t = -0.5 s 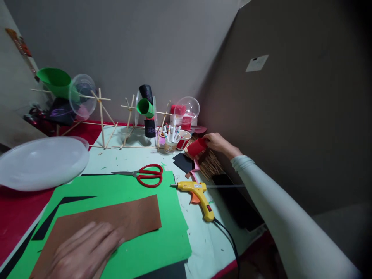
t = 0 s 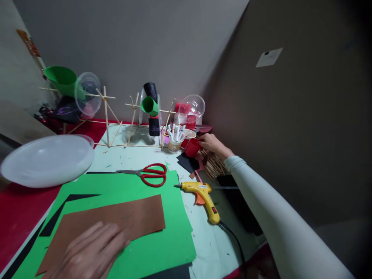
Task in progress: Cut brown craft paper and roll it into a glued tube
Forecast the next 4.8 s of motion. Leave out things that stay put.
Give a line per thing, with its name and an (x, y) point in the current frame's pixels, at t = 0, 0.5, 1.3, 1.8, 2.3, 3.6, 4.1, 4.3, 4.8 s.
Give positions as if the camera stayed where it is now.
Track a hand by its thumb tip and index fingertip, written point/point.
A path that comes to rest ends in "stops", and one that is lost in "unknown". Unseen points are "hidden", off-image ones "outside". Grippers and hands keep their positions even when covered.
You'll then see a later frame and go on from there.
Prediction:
red paper cup with drawings: (193, 147) (175, 174) (108, 224) (110, 224) (118, 218) (130, 227) (139, 176) (142, 156) (139, 150)
right hand: (195, 145)/(196, 142) (181, 163)/(186, 171) (146, 195)/(142, 192) (136, 217)/(139, 224) (148, 207)/(148, 213) (150, 201)/(144, 209) (152, 165)/(150, 171) (148, 148)/(148, 151) (147, 142)/(148, 144)

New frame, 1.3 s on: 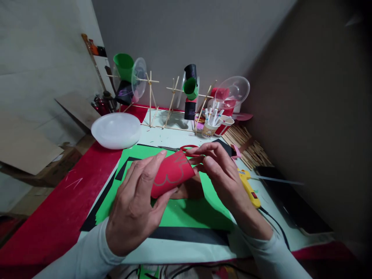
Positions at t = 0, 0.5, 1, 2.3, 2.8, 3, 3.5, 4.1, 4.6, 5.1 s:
red paper cup with drawings: (171, 173) (172, 173) (177, 170) (183, 182) (187, 145) (185, 133) (181, 127) (182, 130) (190, 131) (178, 156)
left hand: (169, 183)/(167, 151) (175, 187)/(166, 150) (162, 171)/(165, 158) (181, 194)/(172, 167) (171, 189)/(169, 158) (172, 194)/(173, 169) (169, 196)/(174, 178) (171, 196)/(176, 188) (172, 202)/(174, 207) (139, 178)/(129, 177)
right hand: (203, 156)/(196, 155) (193, 172)/(195, 178) (203, 167)/(202, 173) (204, 164)/(197, 170) (201, 136)/(197, 143) (191, 125)/(190, 128) (190, 120)/(189, 123) (192, 124)/(189, 128) (190, 126)/(191, 121) (191, 147)/(189, 151)

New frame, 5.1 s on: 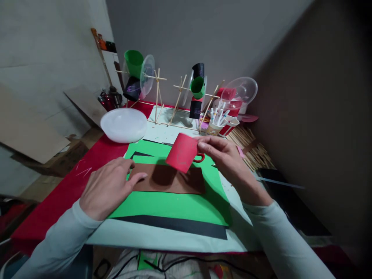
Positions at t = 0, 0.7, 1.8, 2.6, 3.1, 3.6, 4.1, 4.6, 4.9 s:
red paper cup with drawings: (183, 153) (162, 185) (173, 172) (170, 170) (162, 178) (156, 177) (150, 176) (148, 181) (148, 183)
brown craft paper strip: (166, 179) (144, 182) (191, 191) (165, 151) (162, 154) (190, 188) stops
red-handled scissors: (199, 158) (199, 158) (199, 158) (199, 158) (199, 158) (199, 158) (199, 158) (185, 147) (199, 141)
left hand: (144, 171)/(135, 170) (144, 172)/(138, 168) (141, 154)/(147, 160) (174, 179)/(160, 162) (170, 186)/(161, 170) unknown
right hand: (196, 144)/(193, 148) (173, 169)/(170, 174) (184, 161)/(186, 168) (184, 163)/(183, 170) (182, 166)/(173, 168) (191, 152)/(186, 148) (232, 143)/(224, 140) (189, 152)/(192, 147) (200, 150)/(200, 135)

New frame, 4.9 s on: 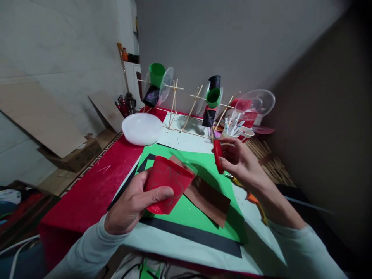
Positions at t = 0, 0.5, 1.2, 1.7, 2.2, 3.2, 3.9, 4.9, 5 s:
red paper cup with drawings: (167, 184) (179, 183) (182, 189) (179, 191) (177, 192) (162, 185) (165, 187) (162, 190) (162, 190)
red-handled scissors: (217, 149) (209, 168) (216, 173) (212, 175) (208, 174) (209, 194) (207, 200) (205, 203) (205, 203)
left hand: (178, 185)/(174, 176) (188, 183)/(187, 171) (187, 184)/(185, 170) (184, 176)/(183, 174) (186, 175)/(188, 173) (175, 169)/(175, 167) (178, 175)/(173, 172) (175, 174)/(173, 175) (174, 174)/(174, 176)
right hand: (216, 158)/(216, 143) (192, 180)/(195, 162) (192, 185)/(201, 167) (189, 188)/(198, 170) (187, 183)/(195, 171) (200, 211)/(199, 196) (202, 219)/(204, 212) (205, 219)/(199, 200) (204, 215)/(199, 200)

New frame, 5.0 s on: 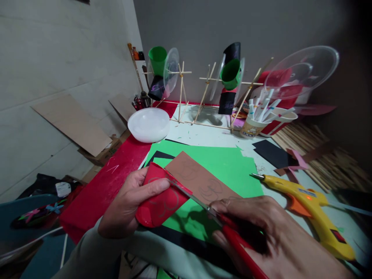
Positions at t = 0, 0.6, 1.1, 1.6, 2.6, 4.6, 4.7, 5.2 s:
red paper cup with drawings: (159, 198) (160, 200) (164, 202) (169, 207) (170, 206) (173, 203) (185, 207) (190, 211)
red-handled scissors: (218, 217) (215, 214) (215, 214) (213, 214) (214, 211) (228, 209) (229, 209) (224, 212)
left hand: (175, 178)/(175, 179) (176, 180)/(178, 176) (179, 180)/(183, 176) (186, 187)/(188, 180) (180, 180)/(168, 172) (182, 181)/(170, 165) (194, 182)/(185, 171) (197, 179)/(200, 185)
right hand: (219, 231)/(212, 210) (206, 229)/(205, 224) (209, 223)/(208, 231) (203, 226)/(201, 222) (209, 228)/(221, 230) (217, 224)/(243, 231) (214, 219)/(237, 228) (200, 233)/(215, 225)

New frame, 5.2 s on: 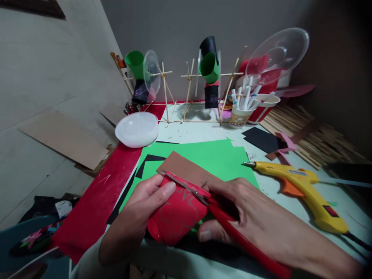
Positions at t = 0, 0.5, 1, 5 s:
red paper cup with drawings: (178, 211) (178, 211) (166, 195) (184, 123)
red-handled scissors: (213, 206) (213, 209) (243, 153) (213, 128)
thin red paper trimming: hidden (195, 181) (204, 196) (204, 196)
left hand: (182, 177)/(187, 183) (182, 179)/(188, 180) (151, 174)/(161, 165) (151, 179)/(155, 187)
right hand: (189, 232)/(207, 221) (188, 220)/(219, 227) (230, 152)/(235, 154) (204, 150)/(199, 141)

